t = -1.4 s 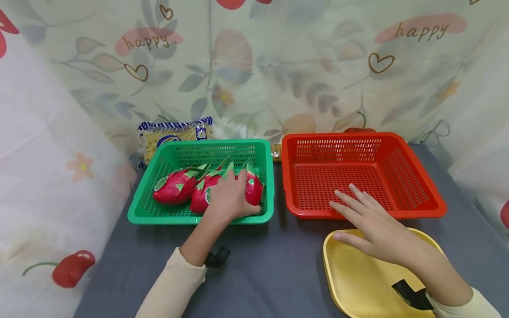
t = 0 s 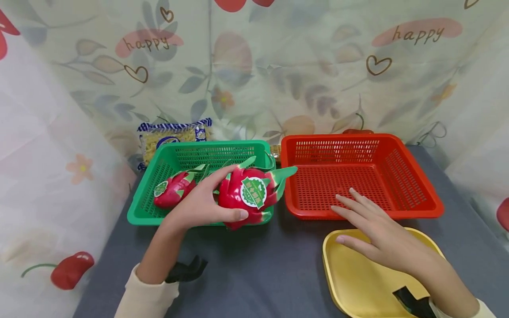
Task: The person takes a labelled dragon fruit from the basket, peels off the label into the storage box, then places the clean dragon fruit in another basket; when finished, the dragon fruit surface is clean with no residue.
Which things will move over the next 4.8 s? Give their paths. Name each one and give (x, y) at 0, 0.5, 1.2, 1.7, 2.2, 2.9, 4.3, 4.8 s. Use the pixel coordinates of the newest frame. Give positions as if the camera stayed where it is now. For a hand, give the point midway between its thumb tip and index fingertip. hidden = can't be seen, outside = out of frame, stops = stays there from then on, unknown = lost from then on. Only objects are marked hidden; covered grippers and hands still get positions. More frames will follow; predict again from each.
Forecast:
red dragon fruit: (247, 195) (266, 236) (262, 275) (265, 267) (263, 261) stops
round green and white label: (254, 192) (272, 240) (268, 283) (271, 272) (270, 262) (271, 263) (300, 244) (329, 241)
left hand: (243, 187) (262, 227) (260, 265) (262, 257) (262, 250) (263, 250) (266, 256) (265, 256)
right hand: (332, 221) (338, 224) (325, 239) (301, 255) (281, 254) (276, 254) (308, 242) (337, 237)

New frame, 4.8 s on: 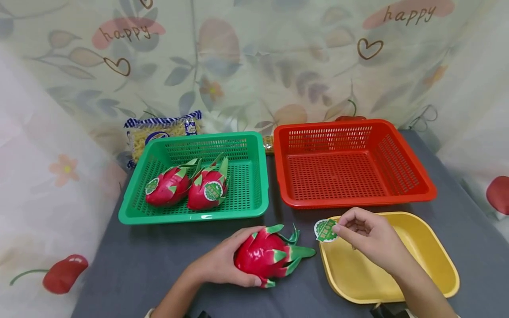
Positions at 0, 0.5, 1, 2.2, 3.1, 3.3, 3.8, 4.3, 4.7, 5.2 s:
red dragon fruit: (263, 255) (264, 255) (263, 255) hidden (266, 254) (272, 254) (277, 257) (270, 250) (281, 217) (300, 163)
round green and white label: (325, 231) (345, 227) (346, 246) (339, 250) (341, 247) stops
right hand: (333, 227) (346, 224) (334, 232) (333, 237) (337, 243) (336, 246) (337, 245) (341, 245) (340, 247) (340, 253)

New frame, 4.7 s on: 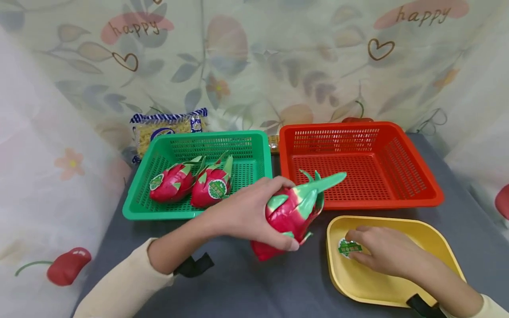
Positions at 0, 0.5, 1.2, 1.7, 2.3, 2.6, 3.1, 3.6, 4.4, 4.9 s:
red dragon fruit: (285, 218) (306, 164) (321, 161) (324, 166) (324, 167) (327, 169) (325, 174) (318, 172) stops
left hand: (294, 213) (310, 154) (322, 154) (322, 163) (320, 165) (323, 166) (322, 159) (300, 152) (220, 178) (222, 180)
right hand: (344, 250) (344, 256) (341, 261) (339, 262) (340, 263) (341, 263) (340, 263) (339, 263) (347, 233) (326, 212)

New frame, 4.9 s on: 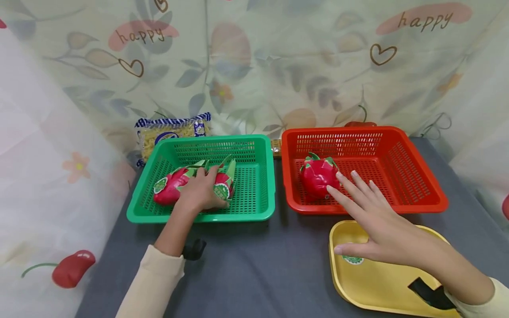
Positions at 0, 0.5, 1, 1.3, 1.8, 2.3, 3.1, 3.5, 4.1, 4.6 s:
red dragon fruit: (218, 188) (220, 188) (220, 184) (219, 175) (225, 168) (252, 189) (288, 248) (287, 254) (283, 253) (287, 255)
round green and white label: (222, 191) (224, 192) (223, 188) (218, 179) (219, 181) (242, 208) (278, 268) (279, 274) (282, 270) (282, 262)
left hand: (225, 184) (227, 186) (227, 181) (225, 170) (229, 166) (258, 187) (293, 245) (291, 250) stops
right hand: (328, 217) (318, 218) (315, 219) (317, 219) (317, 220) (310, 236) (303, 276) (299, 276) (293, 271) (291, 265)

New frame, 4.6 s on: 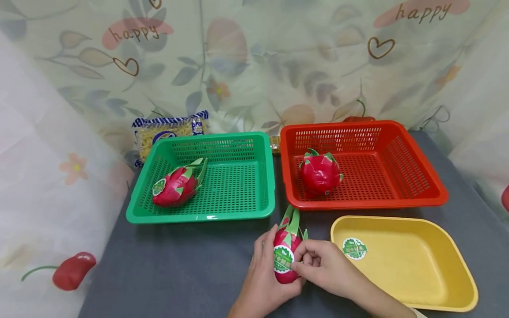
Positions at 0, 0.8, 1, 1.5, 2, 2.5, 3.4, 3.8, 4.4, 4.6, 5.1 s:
red dragon fruit: (288, 253) (283, 248) (283, 245) (284, 239) stops
round green and white label: (283, 259) (285, 249) (284, 247) (287, 242) stops
left hand: (290, 248) (280, 241) (280, 240) (282, 235) stops
right hand: (292, 262) (294, 249) (293, 246) (298, 239) (297, 239) (297, 241) (299, 249) (297, 245) stops

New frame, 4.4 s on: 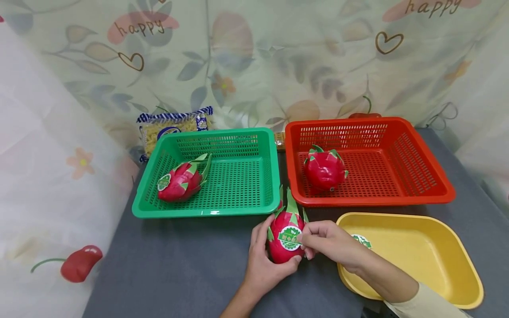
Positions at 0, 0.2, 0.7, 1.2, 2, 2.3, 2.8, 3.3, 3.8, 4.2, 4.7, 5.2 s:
round green and white label: (290, 238) (290, 237) (290, 237) (290, 238) (292, 237) (296, 229) (311, 225) (339, 226) (370, 234) (384, 236) (386, 239) (385, 241)
right hand: (300, 241) (299, 240) (299, 240) (299, 240) (299, 239) (305, 232) (321, 226) (345, 228) (378, 235) (386, 236) (387, 239) (384, 242)

